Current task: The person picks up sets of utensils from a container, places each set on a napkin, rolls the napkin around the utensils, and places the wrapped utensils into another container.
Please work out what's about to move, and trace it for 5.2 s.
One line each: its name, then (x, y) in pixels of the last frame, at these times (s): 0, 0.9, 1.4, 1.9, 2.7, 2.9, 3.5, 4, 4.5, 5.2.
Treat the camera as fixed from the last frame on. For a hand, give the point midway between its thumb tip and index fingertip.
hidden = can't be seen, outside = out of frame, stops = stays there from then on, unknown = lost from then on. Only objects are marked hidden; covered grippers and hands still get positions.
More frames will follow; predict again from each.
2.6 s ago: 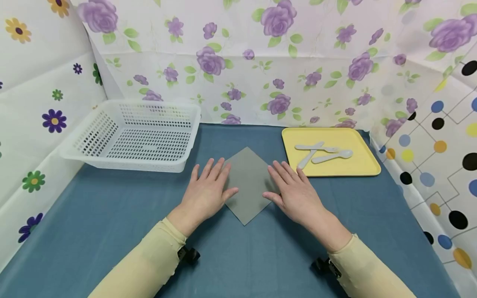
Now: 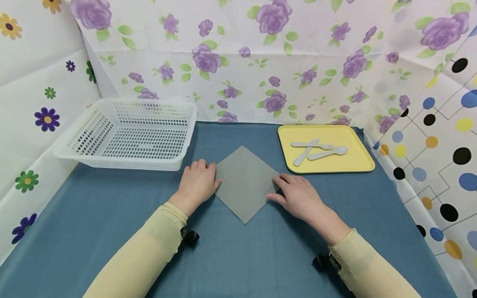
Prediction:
gray square napkin: (244, 183) (245, 190) stops
left hand: (214, 175) (217, 180) (225, 184) (230, 190) (230, 192) stops
right hand: (268, 187) (272, 193) (265, 192) (258, 197) (261, 198) (263, 199) (269, 191) (277, 187) (279, 187) (266, 190)

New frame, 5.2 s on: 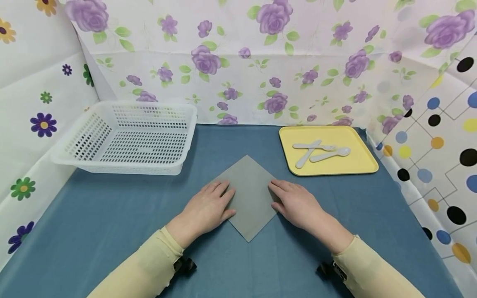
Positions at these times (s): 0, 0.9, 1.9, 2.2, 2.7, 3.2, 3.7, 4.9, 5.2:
white plastic fork: (314, 147) (314, 147) (314, 147) (314, 147) (314, 147) (312, 147) (311, 148) (305, 151) (304, 151)
right hand: (268, 193) (278, 179) (296, 152) (296, 150) (296, 152) (295, 150) stops

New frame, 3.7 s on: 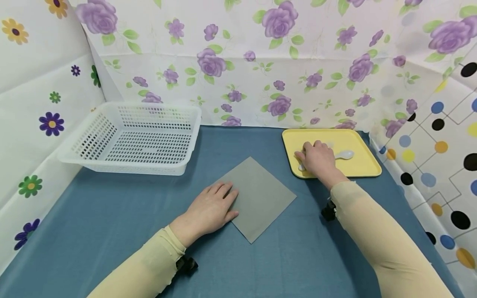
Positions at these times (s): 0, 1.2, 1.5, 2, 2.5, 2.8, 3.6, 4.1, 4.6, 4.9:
white plastic fork: (315, 151) (309, 153) (307, 153) (306, 153) (306, 153) (307, 153) (302, 150) (293, 154) (280, 160) (274, 163)
right hand: (297, 152) (297, 152) (299, 149) (297, 150) (296, 151) (297, 151) (294, 153) (285, 158) (273, 166) (267, 170)

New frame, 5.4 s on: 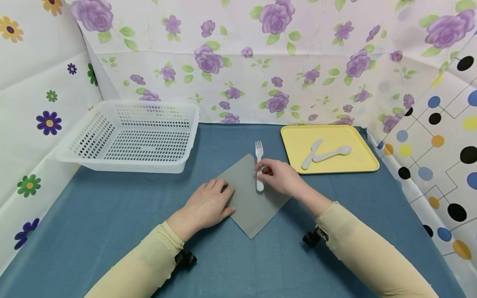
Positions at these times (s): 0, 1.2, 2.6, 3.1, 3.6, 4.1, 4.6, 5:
white plastic fork: (259, 166) (245, 171) stops
right hand: (253, 172) (239, 177) (240, 187) stops

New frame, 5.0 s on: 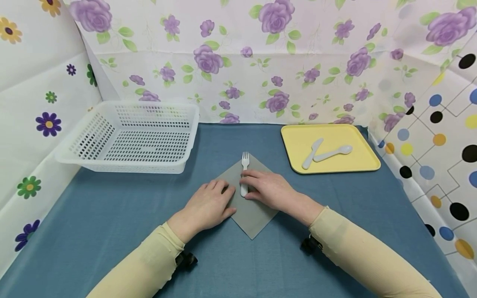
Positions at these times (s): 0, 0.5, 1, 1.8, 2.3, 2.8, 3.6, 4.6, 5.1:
right hand: (240, 189) (241, 188) (254, 177) (287, 160) (301, 153) (308, 153) (303, 153) (301, 158) (299, 160)

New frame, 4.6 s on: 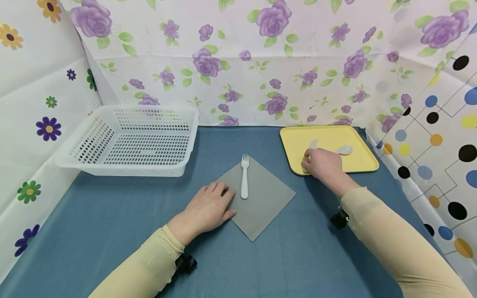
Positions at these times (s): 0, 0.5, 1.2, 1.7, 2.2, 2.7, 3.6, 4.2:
white plastic knife: (309, 155) (307, 154) (306, 153) (305, 153) (302, 152) (301, 150) (296, 150) (286, 155)
right hand: (300, 160) (298, 161) (297, 161) (297, 161) (294, 160) (294, 157) (288, 160) (280, 165)

